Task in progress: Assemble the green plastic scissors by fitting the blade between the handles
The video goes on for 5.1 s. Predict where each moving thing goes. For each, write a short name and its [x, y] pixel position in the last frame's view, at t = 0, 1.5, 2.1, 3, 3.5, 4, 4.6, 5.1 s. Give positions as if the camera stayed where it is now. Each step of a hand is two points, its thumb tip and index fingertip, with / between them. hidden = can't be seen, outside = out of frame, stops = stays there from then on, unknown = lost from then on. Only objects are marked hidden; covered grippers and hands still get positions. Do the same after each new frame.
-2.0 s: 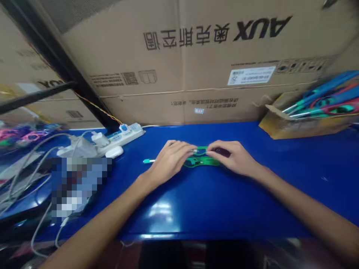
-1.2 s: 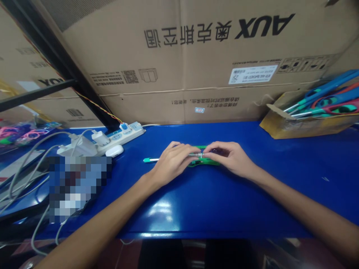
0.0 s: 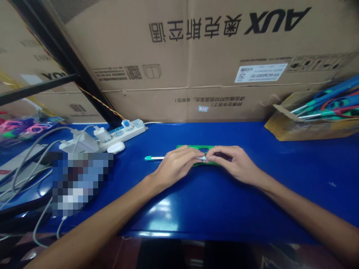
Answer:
dark-handled thin screwdriver: [223, 157] [229, 164] [227, 172] [228, 160] stops
small clear and metal insert: [209, 159] [213, 167] [210, 176] [212, 159] stops
left hand: [200, 161]/[205, 158] [195, 154]/[194, 155] [194, 159]/[191, 160] [202, 158]/[202, 161] stops
right hand: [208, 158]/[206, 162] [218, 174]/[208, 169] [215, 182]/[206, 178] [215, 164]/[213, 163] stops

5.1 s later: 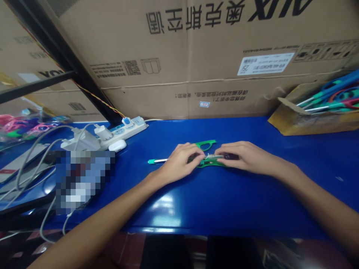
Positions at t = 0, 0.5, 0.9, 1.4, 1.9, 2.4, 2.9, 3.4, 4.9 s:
metal blade rod with teal tip: [160, 161] [160, 160] [161, 160] [160, 160] [188, 158] stops
left hand: [205, 157]/[205, 160] [205, 159]/[204, 161] [204, 159]/[204, 162] [206, 162]/[206, 164] [187, 158]/[188, 159] [187, 159]/[186, 162] [188, 161]/[187, 162] [190, 161]/[187, 162] [188, 162]/[200, 161]

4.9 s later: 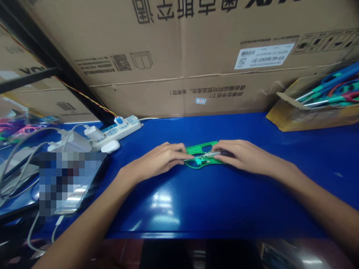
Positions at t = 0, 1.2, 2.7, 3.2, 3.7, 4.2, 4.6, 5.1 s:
green plastic handle cover half: [200, 148] [198, 150] [201, 146] [208, 124] [192, 146] [196, 148] [204, 146] [212, 162]
green plastic handle base half: [205, 162] [206, 165] [212, 165] stops
dark-handled thin screwdriver: [227, 153] hidden hidden [246, 140] [241, 145] [237, 149] [234, 152] [236, 157]
small clear and metal insert: [211, 155] [210, 162] [220, 161] [220, 161] hidden hidden hidden hidden
left hand: [184, 162]/[197, 161] [186, 163]/[193, 162] [191, 158]/[192, 153] [192, 143]/[198, 124] [201, 153]/[204, 153] [204, 157]/[211, 153] [197, 151]/[196, 135] [192, 166]/[191, 160]
right hand: [214, 157]/[212, 155] [216, 164]/[210, 162] [215, 147]/[211, 147] [222, 136]/[222, 116] [205, 156]/[197, 139] [212, 153]/[203, 144] [215, 158]/[208, 141] [223, 168]/[220, 159]

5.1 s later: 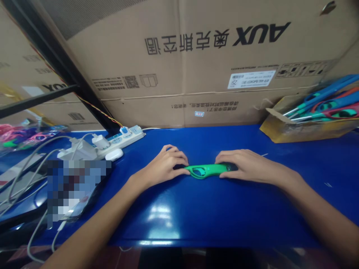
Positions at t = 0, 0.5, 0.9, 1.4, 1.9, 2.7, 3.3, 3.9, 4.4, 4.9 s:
green plastic handle cover half: [209, 170] [207, 172] [208, 172] [207, 171] [204, 165] [210, 158] [209, 164] [210, 170] [213, 172] [201, 162]
green plastic handle base half: [209, 174] [207, 174] [207, 175] [207, 174] [204, 168] [209, 161] [208, 167] [209, 173] [212, 176] [201, 164]
dark-handled thin screwdriver: [231, 167] [231, 167] [230, 168] [230, 173] [230, 168] [236, 165] [233, 166] hidden hidden [236, 148]
left hand: [191, 174]/[189, 168] [190, 175]/[189, 171] [190, 174]/[188, 174] [190, 174]/[188, 172] [190, 170]/[189, 167] [189, 159]/[191, 156] [192, 167]/[193, 161] [192, 172]/[200, 165] [196, 174]/[202, 165] [193, 164]/[196, 159]
right hand: [219, 176]/[217, 168] [217, 177]/[213, 168] [216, 177]/[215, 171] [219, 173]/[211, 165] [218, 167]/[214, 162] [223, 162]/[217, 158] [218, 165]/[213, 164] [215, 173]/[210, 170] [323, 175]/[312, 170] [201, 164]/[203, 160]

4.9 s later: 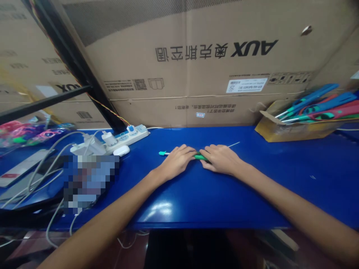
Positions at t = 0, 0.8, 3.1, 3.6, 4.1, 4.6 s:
green plastic handle cover half: [202, 157] [208, 153] [208, 162] [203, 159] [197, 157] [197, 157]
green plastic handle base half: [202, 158] [208, 155] [208, 165] [203, 161] [197, 160] [197, 160]
metal blade rod with teal tip: [167, 153] [190, 152] [163, 159] [156, 161] [149, 166] [148, 166]
dark-handled thin screwdriver: [233, 145] [245, 146] hidden hidden hidden [242, 153]
left hand: [195, 158]/[197, 155] [189, 156]/[191, 149] [204, 168]/[206, 161] [199, 162]/[200, 156] [192, 163]/[193, 157] [192, 163]/[193, 157]
right hand: [201, 159]/[204, 156] [212, 157]/[213, 157] unknown

